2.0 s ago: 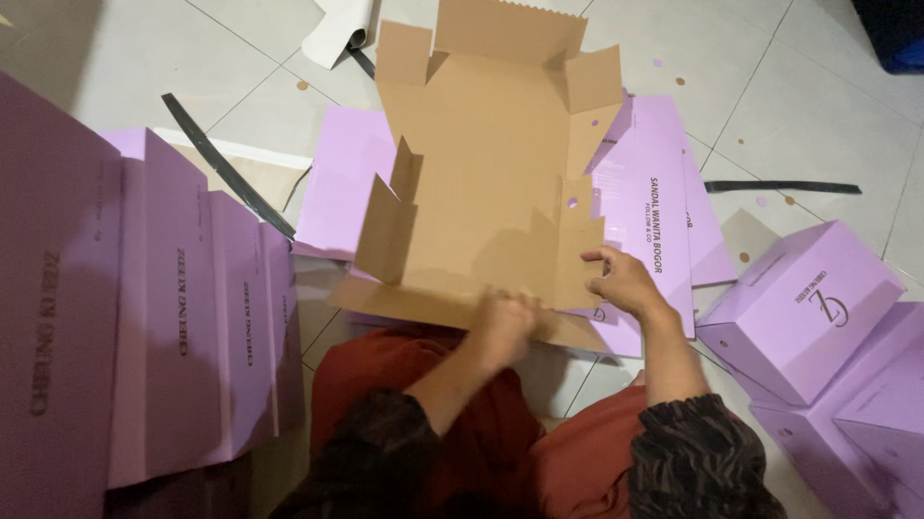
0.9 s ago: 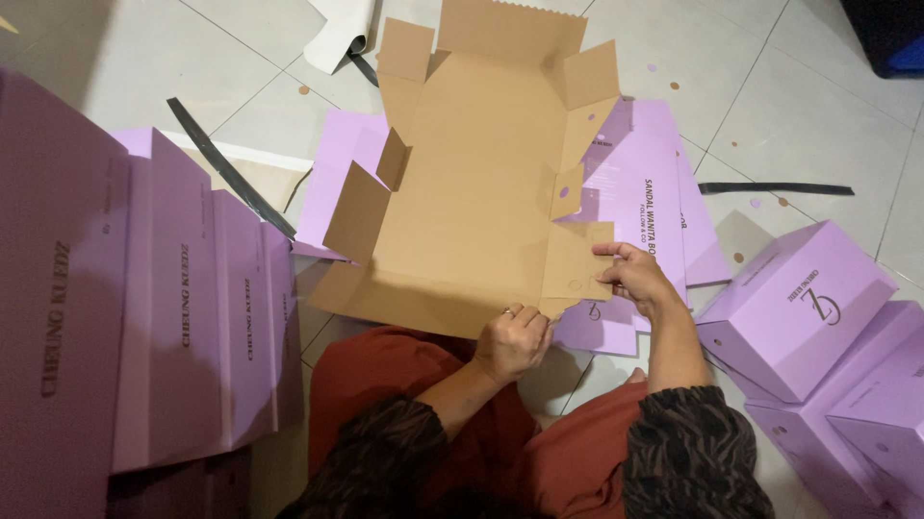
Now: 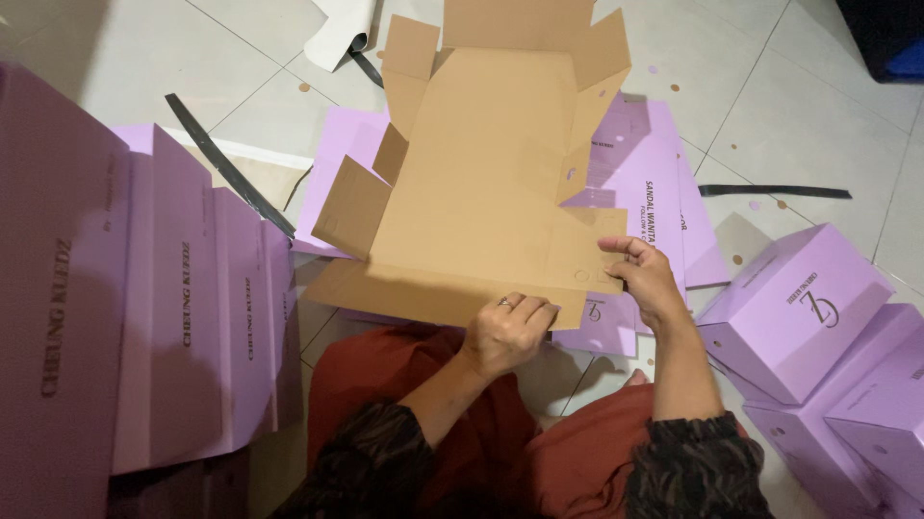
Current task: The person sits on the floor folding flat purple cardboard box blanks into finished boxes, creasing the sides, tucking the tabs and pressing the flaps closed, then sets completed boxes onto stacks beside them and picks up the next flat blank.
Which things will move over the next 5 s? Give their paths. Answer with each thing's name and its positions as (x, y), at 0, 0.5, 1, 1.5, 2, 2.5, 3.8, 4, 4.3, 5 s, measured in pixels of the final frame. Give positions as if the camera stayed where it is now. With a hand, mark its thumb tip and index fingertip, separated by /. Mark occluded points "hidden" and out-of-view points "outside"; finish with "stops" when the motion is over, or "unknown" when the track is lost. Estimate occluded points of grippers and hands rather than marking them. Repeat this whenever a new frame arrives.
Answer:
purple cardboard box blank with brown inside: (479, 173) (482, 172) (474, 174) (474, 177) (500, 192) (623, 208) (624, 198) stops
left hand: (546, 310)/(548, 307) (537, 295)/(526, 295) (527, 300)/(517, 299) (523, 321)/(520, 309) (517, 357)/(524, 349) (532, 316)/(537, 313) (499, 293)/(516, 281) (502, 293)/(510, 282) (511, 283)/(511, 277) (517, 293)/(519, 285)
right hand: (606, 265)/(600, 243) (597, 270)/(593, 251) (559, 279)/(556, 262) (533, 294)/(530, 266) (570, 330)/(547, 311) (580, 321)/(565, 297) (525, 292)/(526, 280) (529, 301)/(537, 280) (555, 295)/(556, 288) (528, 292)/(535, 284)

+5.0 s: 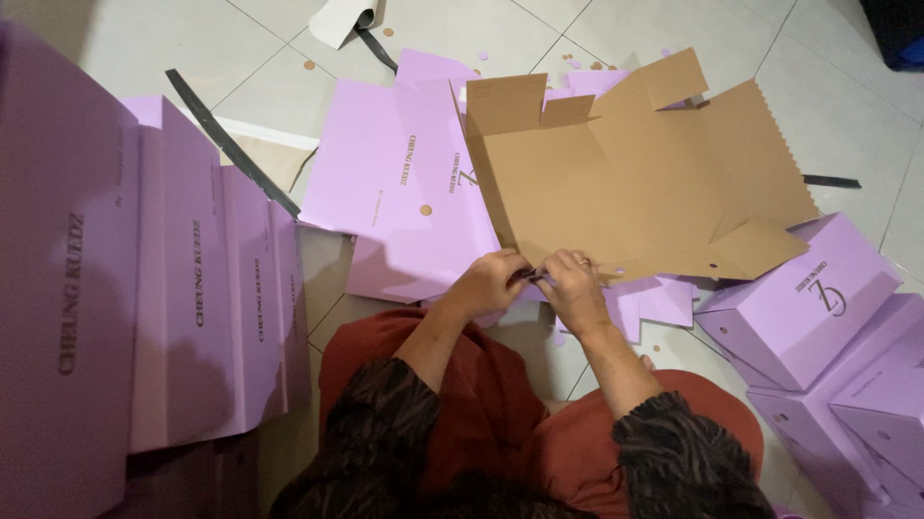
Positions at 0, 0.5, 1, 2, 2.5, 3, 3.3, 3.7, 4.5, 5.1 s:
left hand: (522, 280)/(525, 272) (526, 280)/(535, 269) (536, 272)/(531, 273) (532, 279)/(533, 271) (536, 288)/(535, 273) (540, 302)/(542, 274) (536, 297)/(547, 281) (526, 298)/(533, 287) (523, 300)/(523, 298) (522, 299)/(520, 300)
right hand: (533, 279)/(541, 271) (537, 267)/(538, 284) (543, 271)/(539, 281) (544, 283)/(541, 291) (543, 282)/(541, 291) (538, 287)/(539, 301) (569, 264)/(575, 267) (542, 295)/(538, 301) (537, 292)/(542, 290) (529, 286)/(536, 288)

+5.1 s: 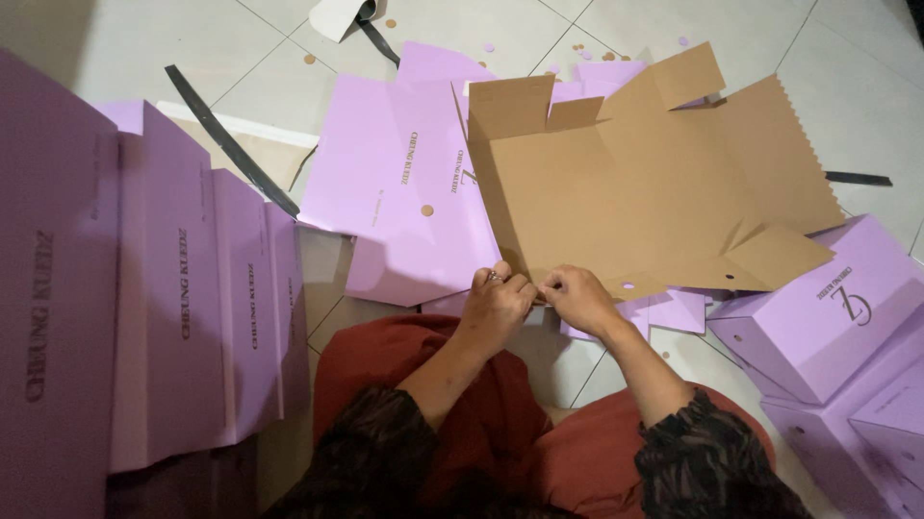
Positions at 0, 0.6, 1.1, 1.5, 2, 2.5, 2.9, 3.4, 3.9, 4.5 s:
purple cardboard box blank with brown inside: (645, 192) (643, 188) (641, 181) (630, 161) (628, 161) (625, 158) (611, 146) (607, 143) stops
left hand: (528, 300)/(526, 300) (521, 278)/(516, 281) (512, 243)/(506, 245) (523, 237)/(514, 235) (527, 240)/(516, 246) (531, 245)/(519, 251) (534, 243)/(524, 250) (530, 237)/(520, 242) (539, 244)/(531, 248) (540, 245)/(530, 249)
right hand: (536, 286)/(543, 288) (538, 293)/(535, 273) (526, 266)/(543, 247) (521, 267)/(539, 249) (534, 260)/(545, 249) (531, 261)/(547, 252) (531, 256)/(543, 251) (511, 281)/(528, 264) (528, 277)/(538, 268) (524, 279)/(532, 275)

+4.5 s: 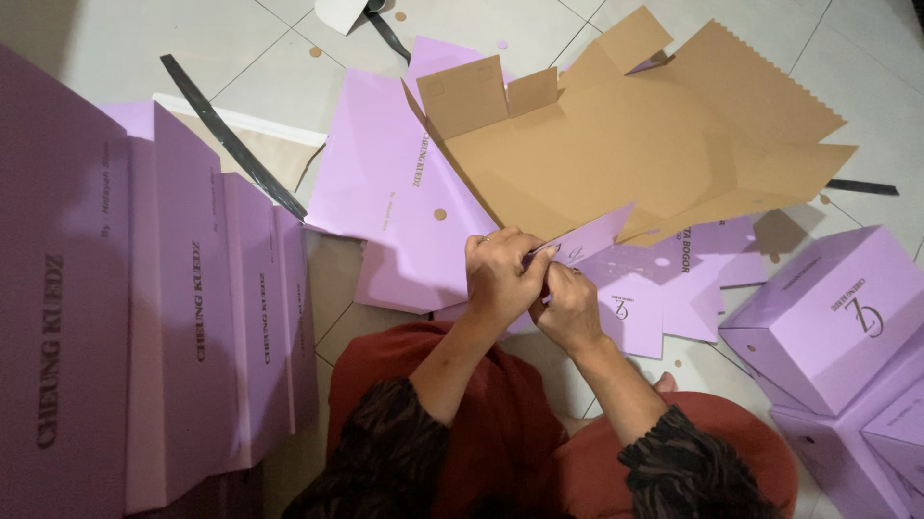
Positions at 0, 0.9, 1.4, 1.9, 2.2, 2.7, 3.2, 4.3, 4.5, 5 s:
purple cardboard box blank with brown inside: (618, 148) (571, 164) (571, 171) (579, 169) (585, 152) (526, 155) (521, 154) (516, 154) (522, 157) (507, 163)
left hand: (553, 250)/(542, 254) (487, 287)/(483, 281) (524, 296)/(534, 279) (520, 305)/(532, 289) (527, 283)/(532, 262) (530, 265)/(531, 251) (546, 250)/(533, 250) (541, 241)/(533, 254) (537, 246)/(525, 261) (536, 260)/(517, 268)
right hand: (533, 283)/(542, 280) (599, 260)/(612, 239) (581, 263)/(590, 246) (572, 251)/(588, 238) (581, 263)/(558, 240) (559, 288)/(521, 258) (571, 289)/(566, 271) (546, 259)/(543, 267) (546, 265)/(541, 272) (539, 275)/(540, 284)

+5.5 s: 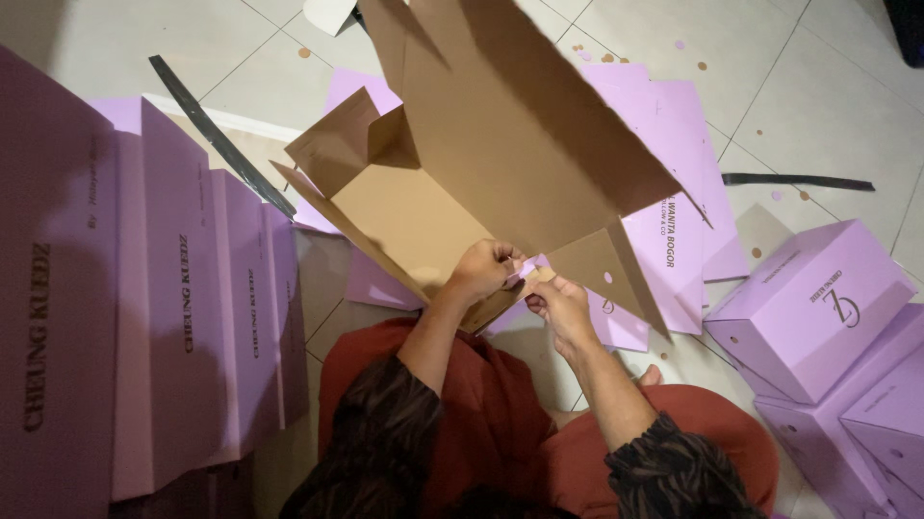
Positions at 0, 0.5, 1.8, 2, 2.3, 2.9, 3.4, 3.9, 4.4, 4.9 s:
purple cardboard box blank with brown inside: (488, 170) (491, 171) (507, 166) (508, 164) (516, 162) (548, 173) (536, 150) (557, 177) (535, 211) (521, 198)
left hand: (525, 264)/(527, 268) (526, 265)/(532, 265) (531, 282)/(521, 284) (524, 293)/(520, 291) (514, 285)/(515, 284) (389, 207)/(314, 171) (432, 230)/(411, 203) (490, 242)/(495, 206) (518, 292)/(521, 272) (556, 292)/(541, 271)
right hand: (530, 276)/(526, 281) (528, 276)/(524, 283) (532, 267)/(546, 298) (532, 262)/(538, 293) (529, 271)/(526, 282) (616, 239)/(660, 231) (515, 283)/(534, 238) (517, 303)/(544, 292) (604, 272)/(631, 267) (606, 320)/(629, 275)

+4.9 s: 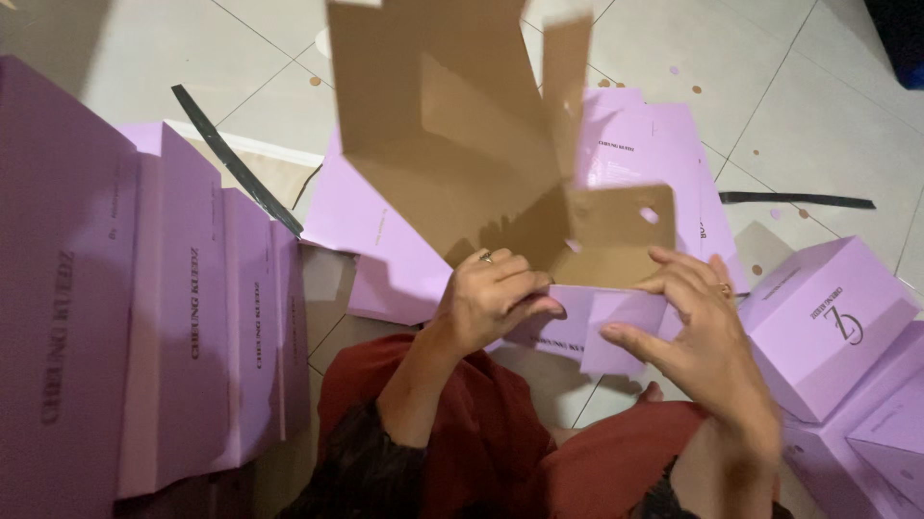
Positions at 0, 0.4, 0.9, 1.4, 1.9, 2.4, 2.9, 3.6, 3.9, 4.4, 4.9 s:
purple cardboard box blank with brown inside: (520, 216) (502, 200) (524, 194) (531, 194) (568, 197) (598, 203) (609, 229) (587, 215) (586, 213) (582, 208) (591, 215)
left hand: (555, 308)/(540, 287) (536, 294)/(536, 284) (538, 288)/(553, 277) (520, 259)/(511, 233) (532, 272)/(545, 259) (545, 300)/(516, 238) (506, 280)/(497, 271) (497, 270)/(490, 282) (497, 274)/(491, 287) (504, 284)/(502, 290) (501, 281)/(496, 295)
right hand: (605, 336)/(627, 291) (542, 302)/(542, 276) (584, 296)/(591, 286) (575, 291)/(577, 282) (555, 286)/(572, 257) (568, 285)/(574, 264) (545, 268)/(544, 258) (514, 290)/(512, 280) (519, 282)/(516, 279) (518, 281)/(513, 278) (523, 275)/(517, 288)

